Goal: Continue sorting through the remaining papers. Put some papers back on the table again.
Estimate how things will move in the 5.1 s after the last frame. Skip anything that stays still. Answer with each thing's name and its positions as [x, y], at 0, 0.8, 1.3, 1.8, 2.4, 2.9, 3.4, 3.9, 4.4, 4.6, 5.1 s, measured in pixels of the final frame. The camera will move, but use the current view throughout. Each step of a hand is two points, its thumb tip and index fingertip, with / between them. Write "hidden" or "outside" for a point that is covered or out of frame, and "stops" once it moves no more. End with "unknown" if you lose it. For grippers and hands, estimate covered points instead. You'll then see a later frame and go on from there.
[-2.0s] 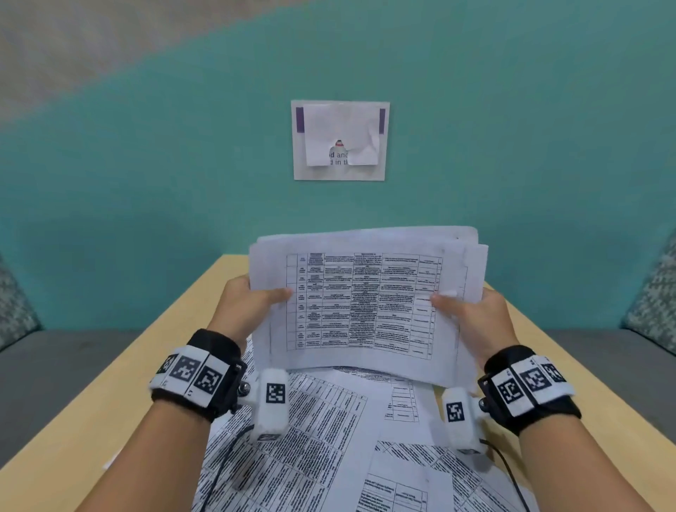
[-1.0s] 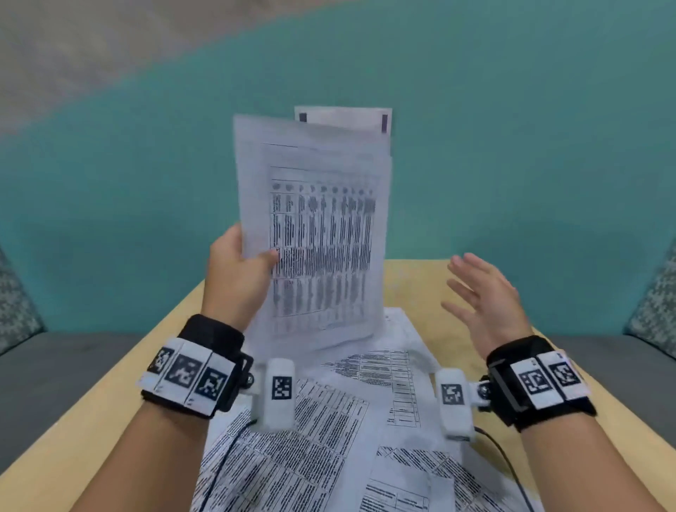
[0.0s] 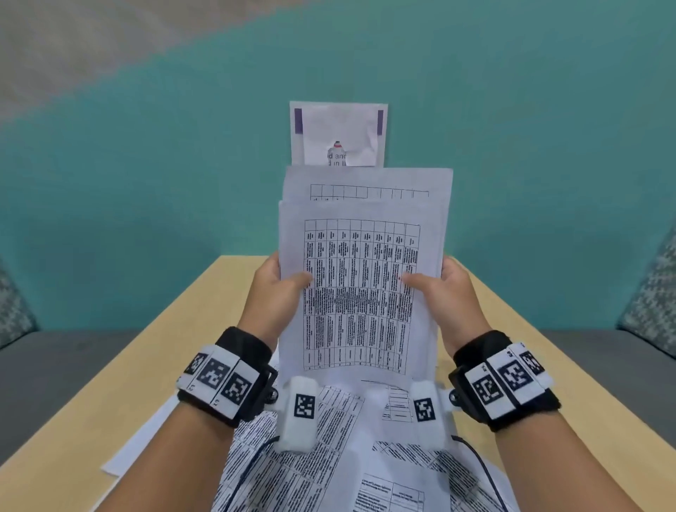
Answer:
stack of printed sheets: [361, 283] [359, 297] [360, 304] [357, 307] [353, 300] [357, 296] [302, 278] [277, 327] [281, 329] stops
bunch of loose printed sheets: [359, 454] [359, 454] [359, 454] [359, 454] [359, 454] [359, 454] [359, 454] [359, 454] outside outside outside
left hand: [309, 273]/[312, 252] [297, 253]/[277, 167] [294, 247]/[290, 194] [291, 263]/[280, 229] [304, 286]/[307, 264] [315, 302]/[309, 275] [266, 309]/[254, 287] [256, 371]/[239, 364] [259, 371]/[242, 361] [253, 374]/[234, 360] [254, 371]/[229, 361]
right hand: [402, 274]/[405, 251] [428, 242]/[459, 170] [429, 239]/[444, 187] [425, 267]/[439, 220] [406, 299]/[398, 270] [408, 306]/[403, 283] [420, 292]/[416, 287] [400, 458]/[453, 457] [405, 474]/[434, 463] [395, 460]/[413, 448] [397, 368]/[417, 419]

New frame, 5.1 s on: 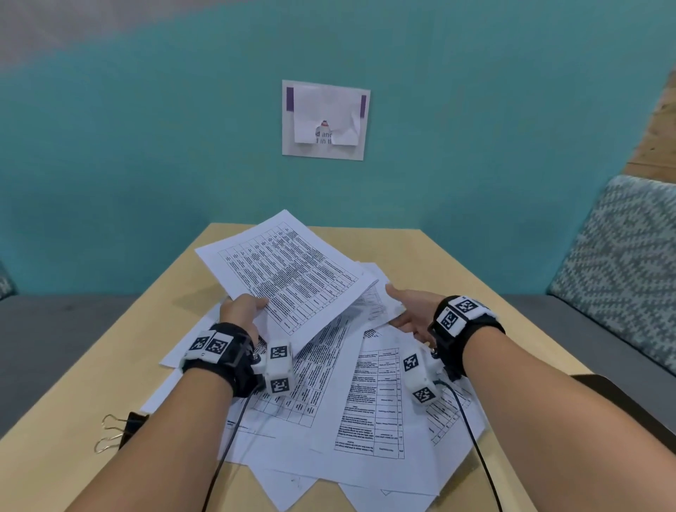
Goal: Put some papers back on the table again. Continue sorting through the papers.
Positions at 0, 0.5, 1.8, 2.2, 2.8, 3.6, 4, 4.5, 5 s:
stack of printed sheets: [287, 274] [285, 276] [290, 280] [308, 286] [307, 292] [348, 194] [350, 196] [354, 202] [361, 195]
bunch of loose printed sheets: [364, 393] [364, 396] [481, 195] [450, 176] [370, 234] hidden hidden hidden hidden
left hand: [266, 304]/[241, 300] [267, 302]/[239, 300] [269, 308]/[251, 297] [278, 287]/[259, 289] [292, 291]/[268, 285] [293, 233]/[282, 216] [301, 233]/[293, 221] [296, 229]/[291, 212] [303, 219]/[300, 206]
right hand: [382, 291]/[396, 322] [379, 344]/[400, 335] [494, 232]/[516, 246] [469, 220]/[486, 228] [379, 287]/[400, 275] [384, 242]/[387, 221] [384, 237]/[391, 221] [385, 239]/[387, 222] [393, 233]/[397, 216]

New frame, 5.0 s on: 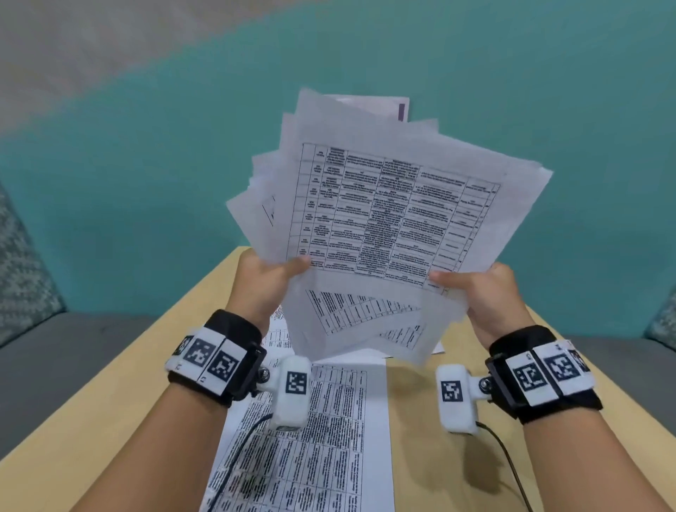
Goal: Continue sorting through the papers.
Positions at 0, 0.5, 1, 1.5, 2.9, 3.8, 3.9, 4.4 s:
stack of printed sheets: [386, 227] [383, 252] [382, 257] [437, 213] [358, 253] [381, 287] [366, 276] [370, 275]
left hand: [309, 259]/[306, 242] [310, 266]/[307, 250] [309, 275]/[305, 252] [313, 246]/[318, 257] [290, 275]/[266, 253] [272, 247]/[280, 243] [286, 266]/[286, 239] [306, 271]/[298, 250]
right hand: [428, 278]/[434, 254] [427, 284]/[430, 261] [426, 280]/[435, 261] [450, 256]/[451, 265] [453, 278]/[437, 266] [460, 256]/[457, 256] [448, 268]/[449, 253] [431, 269]/[443, 258]

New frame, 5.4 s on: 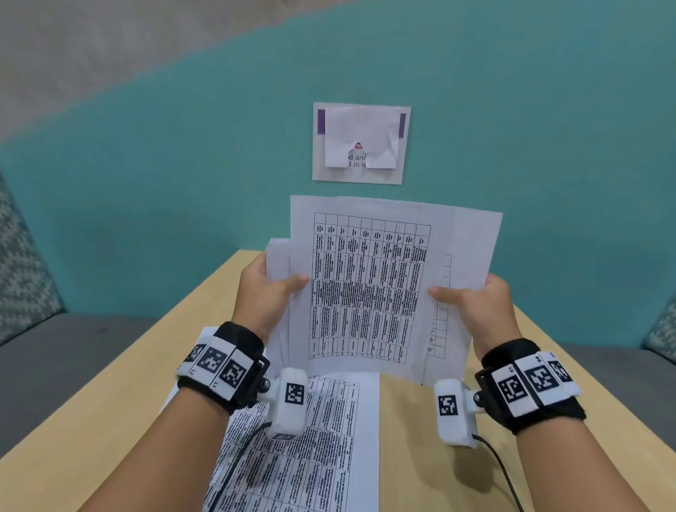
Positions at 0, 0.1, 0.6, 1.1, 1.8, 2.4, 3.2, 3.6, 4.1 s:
stack of printed sheets: [376, 290] [375, 292] [371, 289] [381, 291] [308, 311] [309, 305] [296, 245] [288, 257] [374, 257]
bunch of loose printed sheets: hidden hidden hidden hidden [417, 287] [416, 284] [472, 230] [463, 236] hidden
left hand: [306, 277]/[300, 256] [307, 278]/[300, 256] [307, 283]/[300, 260] [321, 286]/[301, 259] [297, 287]/[301, 266] [299, 285]/[300, 268] [244, 251]/[235, 236] [248, 257]/[240, 238] [298, 273]/[295, 250]
right hand: [428, 287]/[437, 269] [431, 279]/[441, 263] [464, 250]/[449, 246] [445, 245]/[467, 239] [475, 255]/[480, 249] [451, 278]/[452, 269] [496, 259]/[480, 248] [490, 266]/[474, 245] [412, 288]/[411, 285]

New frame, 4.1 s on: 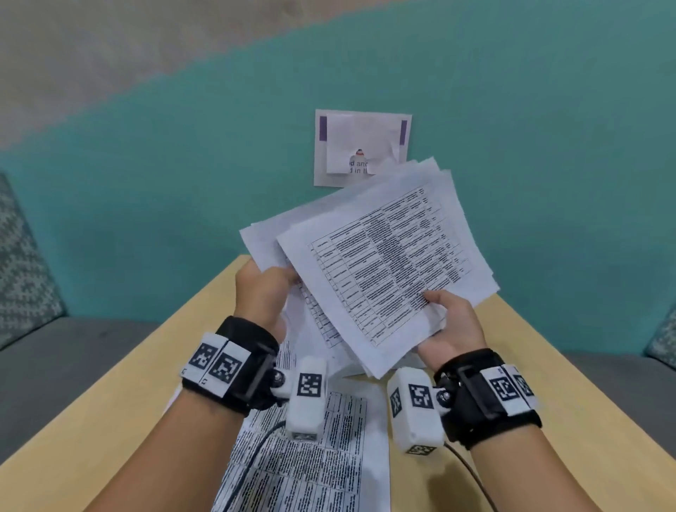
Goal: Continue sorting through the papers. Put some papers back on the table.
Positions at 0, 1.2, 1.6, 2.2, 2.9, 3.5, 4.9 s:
stack of printed sheets: [375, 264] [394, 268] [392, 286] [378, 301] [378, 298] [276, 250] [221, 319]
few loose printed sheets: [312, 454] [312, 454] [312, 454] [312, 454] [312, 454] [312, 454] [224, 506]
left hand: [299, 279]/[296, 256] [289, 227]/[324, 240] [335, 280]/[334, 268] [328, 272]/[321, 251] [322, 292]/[328, 271] [244, 275]/[226, 261] [208, 377]/[194, 353]
right hand: [413, 295]/[412, 292] [431, 282]/[417, 275] [432, 285]/[437, 266] [432, 285]/[433, 261] [425, 302]/[422, 274] [411, 286]/[413, 281] [308, 405]/[326, 391]

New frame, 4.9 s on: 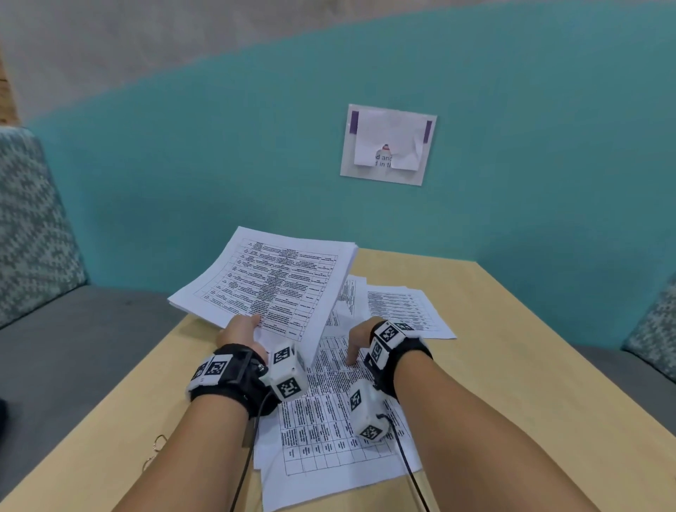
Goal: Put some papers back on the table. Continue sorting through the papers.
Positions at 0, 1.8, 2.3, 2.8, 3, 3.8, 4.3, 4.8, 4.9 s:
stack of printed sheets: [272, 287] [271, 285] [287, 293] [270, 279] [272, 282] [275, 287] [299, 301] [337, 345] [320, 348]
few loose printed sheets: [333, 406] [435, 354] [400, 329] [397, 322] [416, 326] [410, 330] [427, 285] [452, 256] [430, 285]
left hand: [264, 334]/[247, 315] [266, 308]/[260, 316] [276, 314]/[270, 314] [265, 308]/[276, 308] [270, 309]/[279, 309] [270, 313]/[276, 314] [278, 317]/[273, 307] [298, 338]/[299, 328] [300, 331]/[294, 327]
right hand: [353, 361]/[365, 352] [443, 325]/[440, 319] [379, 306]/[392, 297] [391, 314]/[406, 301] [411, 314]/[425, 303] [396, 316]/[416, 312] [448, 276]/[452, 269] [486, 236]/[501, 239] [456, 265]/[468, 269]

